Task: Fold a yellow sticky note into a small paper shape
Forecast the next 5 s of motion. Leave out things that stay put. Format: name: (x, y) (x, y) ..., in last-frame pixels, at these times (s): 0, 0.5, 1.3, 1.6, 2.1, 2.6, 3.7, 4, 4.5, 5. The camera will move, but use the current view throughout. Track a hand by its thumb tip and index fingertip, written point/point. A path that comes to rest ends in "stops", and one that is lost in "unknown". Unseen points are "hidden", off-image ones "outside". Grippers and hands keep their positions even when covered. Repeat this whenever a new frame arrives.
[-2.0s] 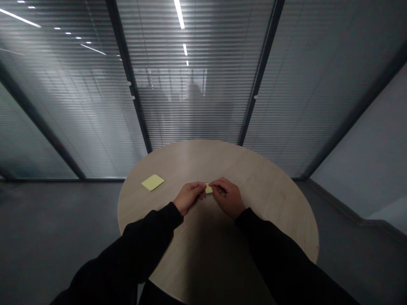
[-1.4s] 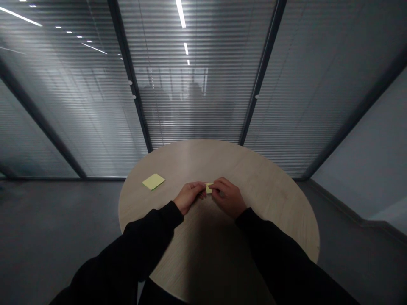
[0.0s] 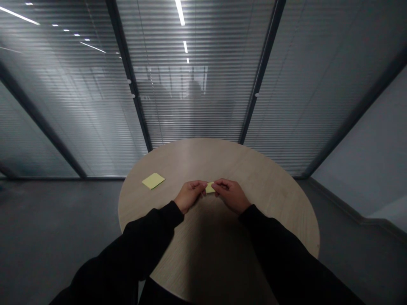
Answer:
small folded yellow sticky note: (210, 188) (210, 189) (209, 186) (210, 187) (210, 188) (210, 187) (210, 179) stops

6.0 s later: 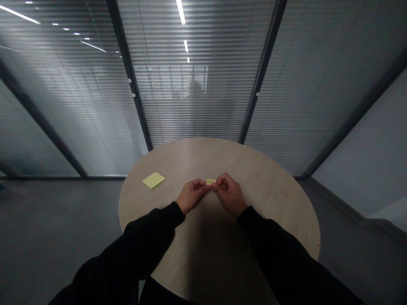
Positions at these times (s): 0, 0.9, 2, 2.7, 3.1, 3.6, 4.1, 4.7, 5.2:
right hand: (213, 184)/(218, 186) (212, 186)/(213, 188) (212, 184)/(210, 177) (213, 186)/(209, 186) (214, 188)/(208, 186) (215, 187)/(211, 187) (212, 187)/(213, 191) stops

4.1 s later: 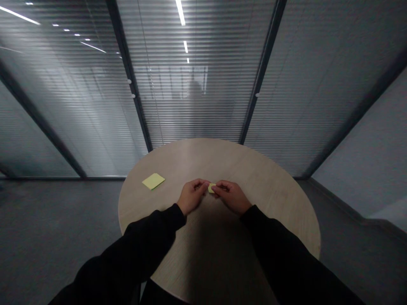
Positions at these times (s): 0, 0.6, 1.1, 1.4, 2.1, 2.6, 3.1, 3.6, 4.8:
right hand: (211, 188)/(213, 192) (211, 189)/(211, 194) (212, 186)/(212, 195) (210, 188)/(211, 195) (211, 186)/(210, 191) (212, 185)/(213, 192) (212, 187)/(213, 192) (211, 187)/(212, 191) (214, 183)/(214, 182)

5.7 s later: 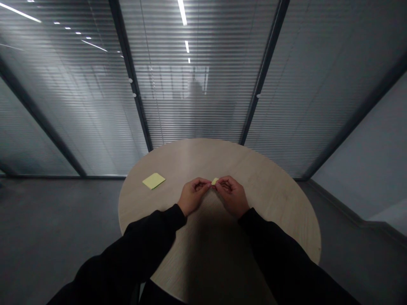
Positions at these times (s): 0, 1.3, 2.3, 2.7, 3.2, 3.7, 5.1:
right hand: (216, 184)/(218, 184) (216, 183)/(217, 184) (214, 185)/(216, 176) (214, 185)/(215, 178) (214, 185)/(219, 180) (214, 184)/(216, 185) (214, 184)/(223, 184)

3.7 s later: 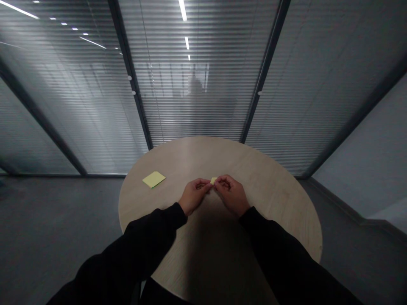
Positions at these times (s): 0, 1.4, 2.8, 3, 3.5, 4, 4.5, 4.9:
small folded yellow sticky note: (213, 180) (214, 181) (211, 184) (210, 185) (211, 186) (209, 189) (209, 189) (212, 187)
right hand: (214, 182)/(216, 183) (214, 182)/(224, 183) (215, 186)/(210, 185) stops

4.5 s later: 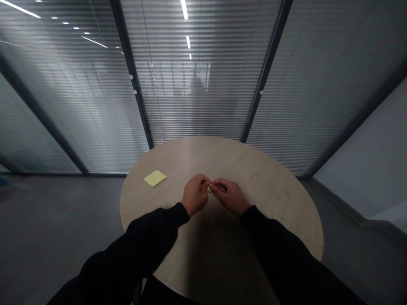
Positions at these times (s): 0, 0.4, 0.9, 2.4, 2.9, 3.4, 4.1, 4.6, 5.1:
small folded yellow sticky note: (210, 188) (213, 186) (213, 187) (215, 181) (213, 180) (212, 181) (212, 180) (211, 183) (208, 186)
left hand: (207, 183)/(210, 185) (210, 182)/(212, 184) (212, 183)/(213, 185) (215, 184)/(213, 186) (213, 182)/(213, 185) (217, 187)/(214, 184) (212, 182)/(213, 183) (212, 185)/(209, 188) (215, 190)/(213, 185)
right hand: (210, 186)/(211, 188) (210, 186)/(211, 186) (211, 187)/(213, 191) (215, 183)/(216, 178) (215, 183)/(214, 180) (216, 182)/(214, 182) stops

